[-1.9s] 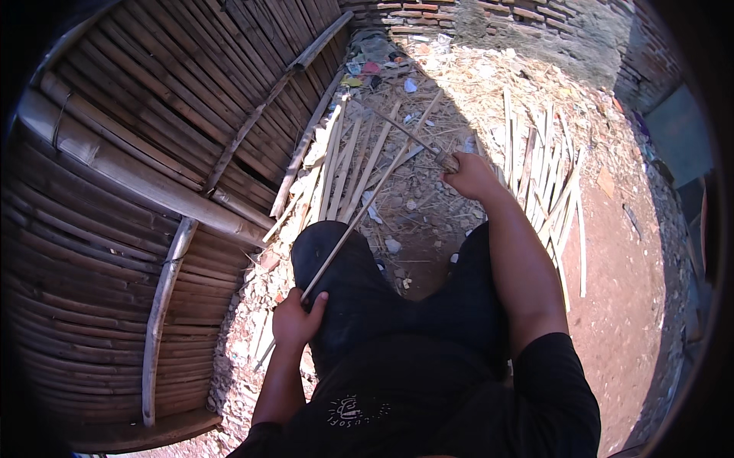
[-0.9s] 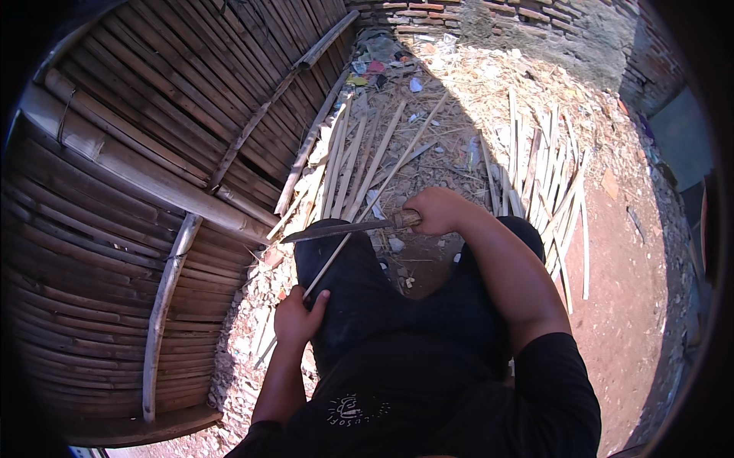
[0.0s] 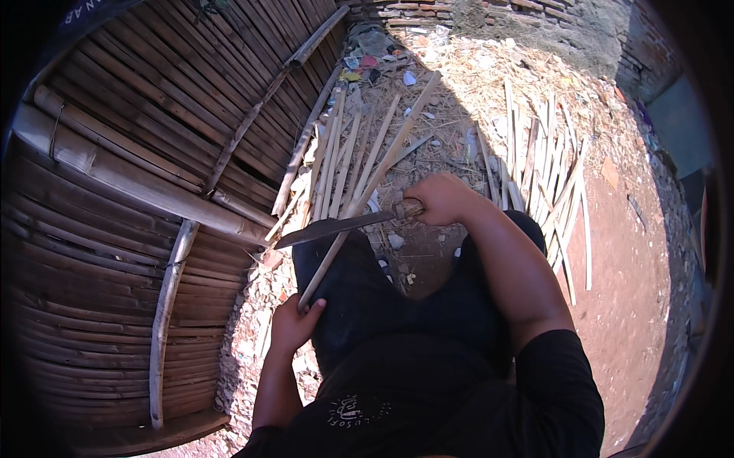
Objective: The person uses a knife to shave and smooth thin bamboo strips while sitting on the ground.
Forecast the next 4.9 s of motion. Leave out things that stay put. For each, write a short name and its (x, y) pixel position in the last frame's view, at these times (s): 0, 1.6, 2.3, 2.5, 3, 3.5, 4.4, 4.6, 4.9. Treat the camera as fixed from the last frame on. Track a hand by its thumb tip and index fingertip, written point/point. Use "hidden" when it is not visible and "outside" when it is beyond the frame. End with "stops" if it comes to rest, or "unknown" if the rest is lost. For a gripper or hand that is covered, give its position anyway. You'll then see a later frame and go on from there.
long knife with wooden handle: (353, 223) (412, 134) (426, 132) (387, 158) (418, 135) (359, 225) (393, 151) (411, 131) (359, 226)
long thin bamboo strip: (365, 198) (367, 205) (373, 205) (373, 204) (378, 207) stops
right hand: (413, 218)/(414, 204) (444, 171)/(452, 161) (450, 169)/(458, 156) (434, 189)/(437, 172) (449, 173)/(456, 159) (416, 224)/(413, 205) (441, 184)/(445, 167) (444, 174)/(452, 161) (418, 229)/(417, 210)

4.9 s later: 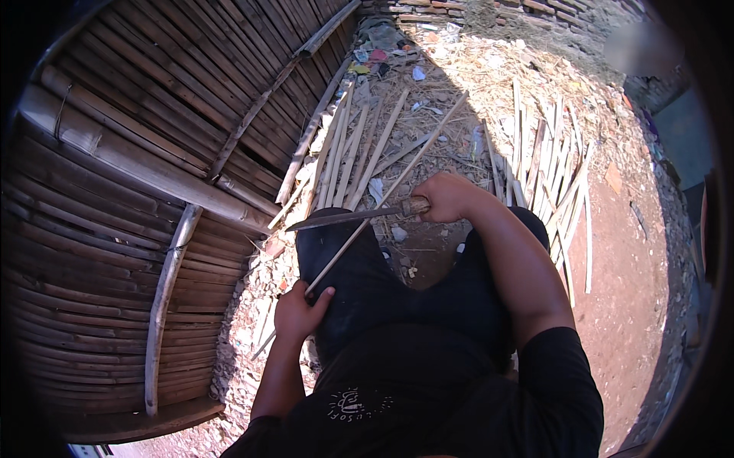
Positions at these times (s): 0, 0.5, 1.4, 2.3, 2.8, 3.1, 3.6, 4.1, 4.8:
long knife with wooden handle: (362, 215) (407, 128) (373, 181) (357, 217) (391, 139) (353, 219) (378, 167) (417, 124) (378, 157)
long thin bamboo strip: (384, 199) (378, 193) (376, 193) (374, 194) (375, 193) (372, 195) (376, 193) (377, 194) (368, 198)
right hand: (422, 220)/(421, 202) (444, 171)/(451, 158) (430, 199)/(430, 185) (419, 214)/(417, 201) (440, 175)/(446, 164) (414, 217)/(414, 202) (433, 192)/(433, 177) (454, 165)/(460, 148) (437, 174)/(430, 162)

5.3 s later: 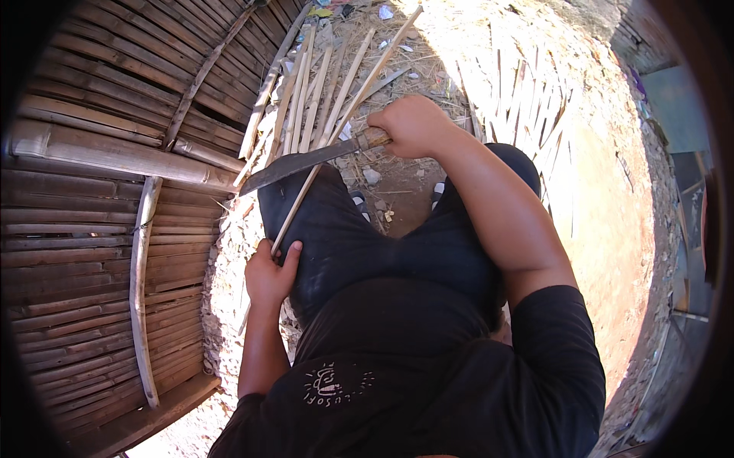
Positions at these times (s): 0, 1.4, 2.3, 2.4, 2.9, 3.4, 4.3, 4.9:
long knife with wooden handle: (319, 156) outside (326, 99) (337, 82) (321, 156) (339, 121) (396, 49) (405, 45)
long thin bamboo strip: (334, 137) (307, 30) (342, 74) (337, 94) (342, 121) (342, 132) (350, 130) (350, 127)
left hand: (299, 244)/(277, 258) (353, 25)/(315, 25) (291, 165)/(265, 175) (288, 194)/(264, 202) (281, 231)/(272, 243) (271, 250)/(269, 257) (275, 245)/(268, 253) (273, 243)/(270, 254)
right hand: (390, 144)/(385, 130) (463, 48)/(475, 56) (409, 100)/(411, 88) (413, 96)/(416, 86) (399, 139)/(390, 124) (410, 127)/(409, 109) (435, 91)/(443, 80) (435, 88)/(443, 77)

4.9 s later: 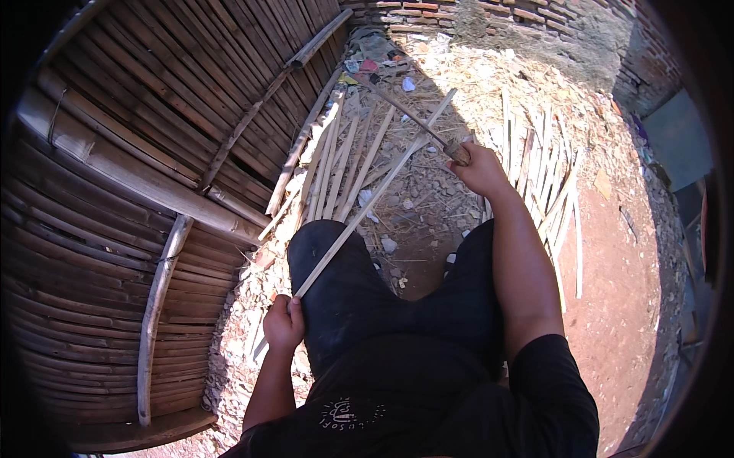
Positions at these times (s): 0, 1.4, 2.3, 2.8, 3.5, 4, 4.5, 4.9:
long knife with wooden handle: (424, 126) (424, 119) (371, 177) (425, 122) (421, 128) (403, 138) (392, 155) (385, 166)
right hand: (449, 167)/(456, 156) (448, 161)/(458, 155) (425, 201)/(428, 187) (454, 166)/(462, 156) (453, 172)/(460, 158) (445, 178)/(453, 164) (443, 185)/(447, 171) (439, 194)/(440, 174)

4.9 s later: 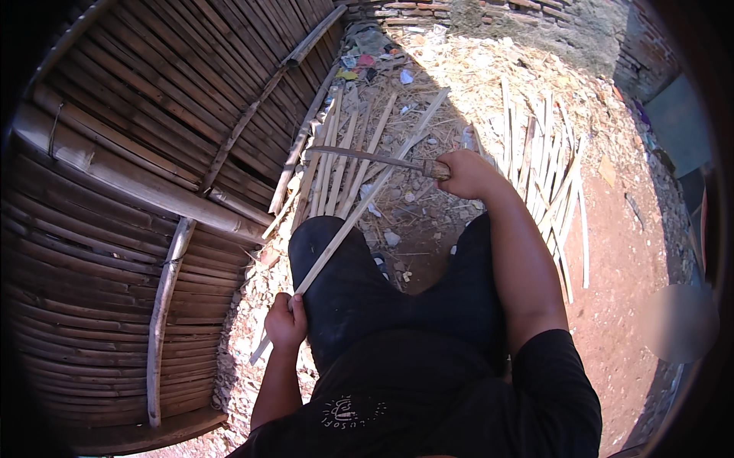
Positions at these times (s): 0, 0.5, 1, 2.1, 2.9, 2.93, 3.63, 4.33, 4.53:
long knife with wooden handle: (383, 159) (433, 123) (397, 140) (369, 193) (356, 192) (363, 175) (372, 163) (373, 144) (379, 140)
long thin bamboo strip: (370, 196) (373, 199) (370, 199) (361, 198) (360, 195) (358, 196) (356, 199) (353, 189) (356, 186)
left hand: (297, 296)/(292, 304) (298, 294)/(291, 302) (297, 295)/(291, 304) (301, 300)/(299, 317) (308, 303)/(300, 315) (308, 303)/(300, 315) (308, 301)/(300, 314) (318, 305)/(311, 311) (320, 304)/(311, 310)
right hand: (438, 185)/(440, 165) (458, 162)/(464, 144) (445, 175)/(449, 154) (424, 206)/(427, 190) (413, 203)/(417, 187) (418, 195)/(423, 180) (424, 191)/(429, 174) (424, 179)/(430, 167) (428, 176)/(433, 163)

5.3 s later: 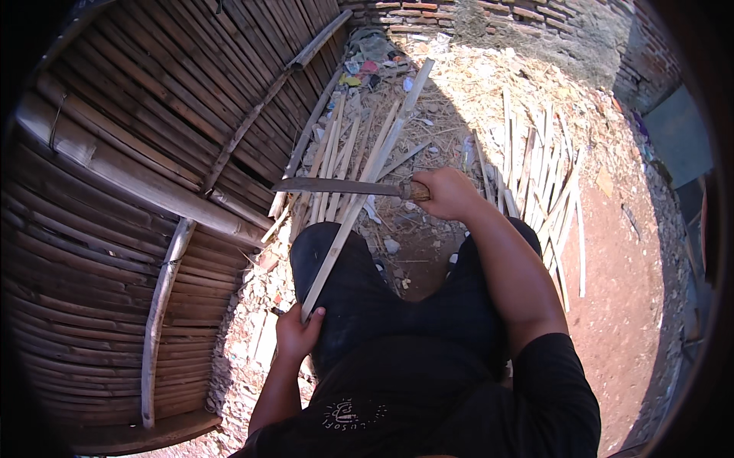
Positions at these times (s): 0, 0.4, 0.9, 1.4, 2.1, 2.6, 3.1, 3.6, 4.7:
long knife with wooden handle: (356, 187) (384, 143) (343, 229) (369, 164) (379, 155) (422, 110) (349, 207) (354, 177) (385, 138)
long thin bamboo strip: (361, 196) (361, 197) (357, 196) (361, 192) (368, 197) (357, 209) (349, 185) (346, 176) (365, 179)
left hand: (323, 309)/(309, 319) (323, 312)/(310, 319) (322, 311)/(310, 318) (323, 311)/(310, 318) (323, 311)/(308, 321) (301, 325)/(289, 334) (315, 315)/(308, 323) (325, 316)/(316, 323) (346, 296)/(328, 296)
right hand: (422, 201)/(421, 187) (433, 180)/(433, 166) (412, 216)/(406, 202) (426, 190)/(430, 178) (435, 182)/(438, 168) (452, 155)/(463, 151) (415, 197)/(418, 186) (422, 190)/(425, 178) (435, 180)/(439, 168)

